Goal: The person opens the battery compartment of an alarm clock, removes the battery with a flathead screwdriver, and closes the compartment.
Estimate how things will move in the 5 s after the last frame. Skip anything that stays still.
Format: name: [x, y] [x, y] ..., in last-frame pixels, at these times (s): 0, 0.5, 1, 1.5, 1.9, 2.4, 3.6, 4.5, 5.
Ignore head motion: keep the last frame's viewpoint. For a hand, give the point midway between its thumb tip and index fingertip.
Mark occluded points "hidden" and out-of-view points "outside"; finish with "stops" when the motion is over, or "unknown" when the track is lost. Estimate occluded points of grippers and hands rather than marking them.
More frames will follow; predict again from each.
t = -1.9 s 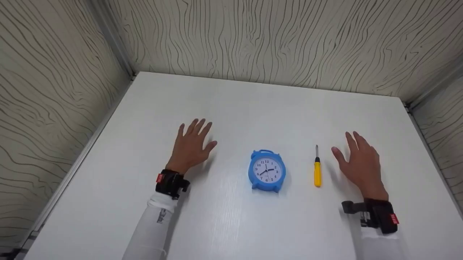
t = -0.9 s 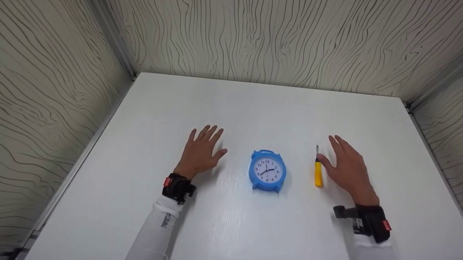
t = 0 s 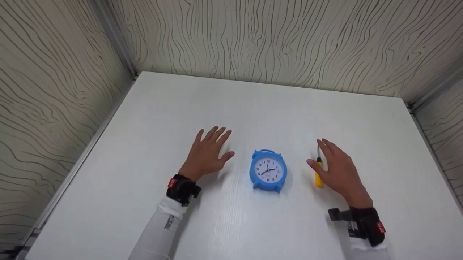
right hand: [317, 157] [310, 160] [302, 163] [296, 167] [288, 172] [281, 175] stops

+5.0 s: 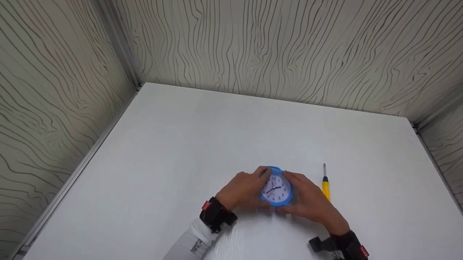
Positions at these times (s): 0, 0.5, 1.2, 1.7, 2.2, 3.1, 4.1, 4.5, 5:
blue alarm clock: [276, 187] [278, 183] [279, 181] [280, 178] [280, 177] [280, 177] [284, 179] stops
left hand: [279, 194] [280, 191] [281, 188] [283, 185] [283, 185] [283, 184] [286, 187] stops
right hand: [284, 196] [287, 192] [288, 191] [289, 188] [293, 186] stops

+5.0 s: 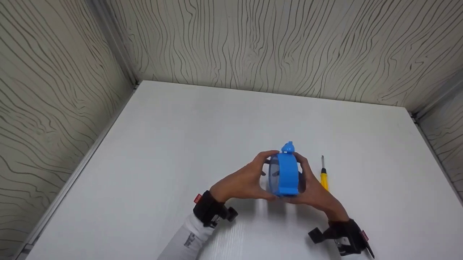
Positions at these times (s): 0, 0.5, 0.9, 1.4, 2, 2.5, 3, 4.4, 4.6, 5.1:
blue alarm clock: [285, 172] [284, 169] [281, 168] [279, 168] [279, 166] [278, 164] [279, 162] stops
left hand: [284, 181] [284, 178] [283, 177] [285, 178] [284, 176] [283, 173] [282, 171] [278, 168] [278, 168] unknown

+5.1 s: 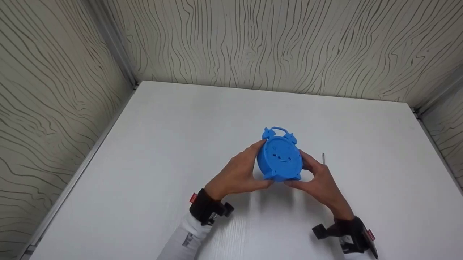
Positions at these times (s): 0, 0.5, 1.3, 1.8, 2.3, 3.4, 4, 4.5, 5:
blue alarm clock: [280, 157] [279, 157] [277, 161] [276, 163] [275, 167] [273, 173] stops
blue battery cover: [283, 164] [281, 164] [278, 167] [277, 170] [275, 173] [273, 178] stops
right hand: [294, 171] [294, 171] [292, 173] [291, 175] [289, 178] [288, 184] [288, 185] [289, 184] [293, 180]

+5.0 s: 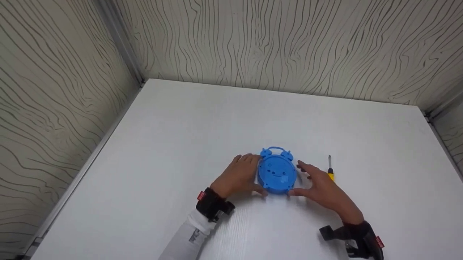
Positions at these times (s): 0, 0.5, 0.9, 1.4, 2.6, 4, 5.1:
blue battery cover: [278, 178] [278, 178] [278, 178] [278, 178] [272, 178] [273, 179] [290, 172]
right hand: [298, 182] [296, 173] [287, 178] [283, 181] [281, 181] [283, 179] [304, 174]

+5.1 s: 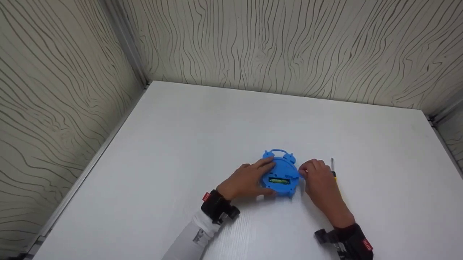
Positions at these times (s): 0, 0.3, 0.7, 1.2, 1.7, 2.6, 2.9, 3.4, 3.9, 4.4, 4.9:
blue battery cover: [293, 174] [317, 171] [336, 172] [352, 178] [356, 186] [353, 186] hidden hidden hidden hidden hidden
yellow-handled flathead screwdriver: [334, 176] [334, 176] [334, 176] [334, 176] [334, 176] [334, 176] [334, 176] [333, 182] [333, 180] [329, 171] [327, 165]
right hand: [306, 177] [327, 175] [346, 178] [362, 184] [365, 192] [353, 184] [341, 189] [337, 196] [341, 194] [340, 182] [338, 174]

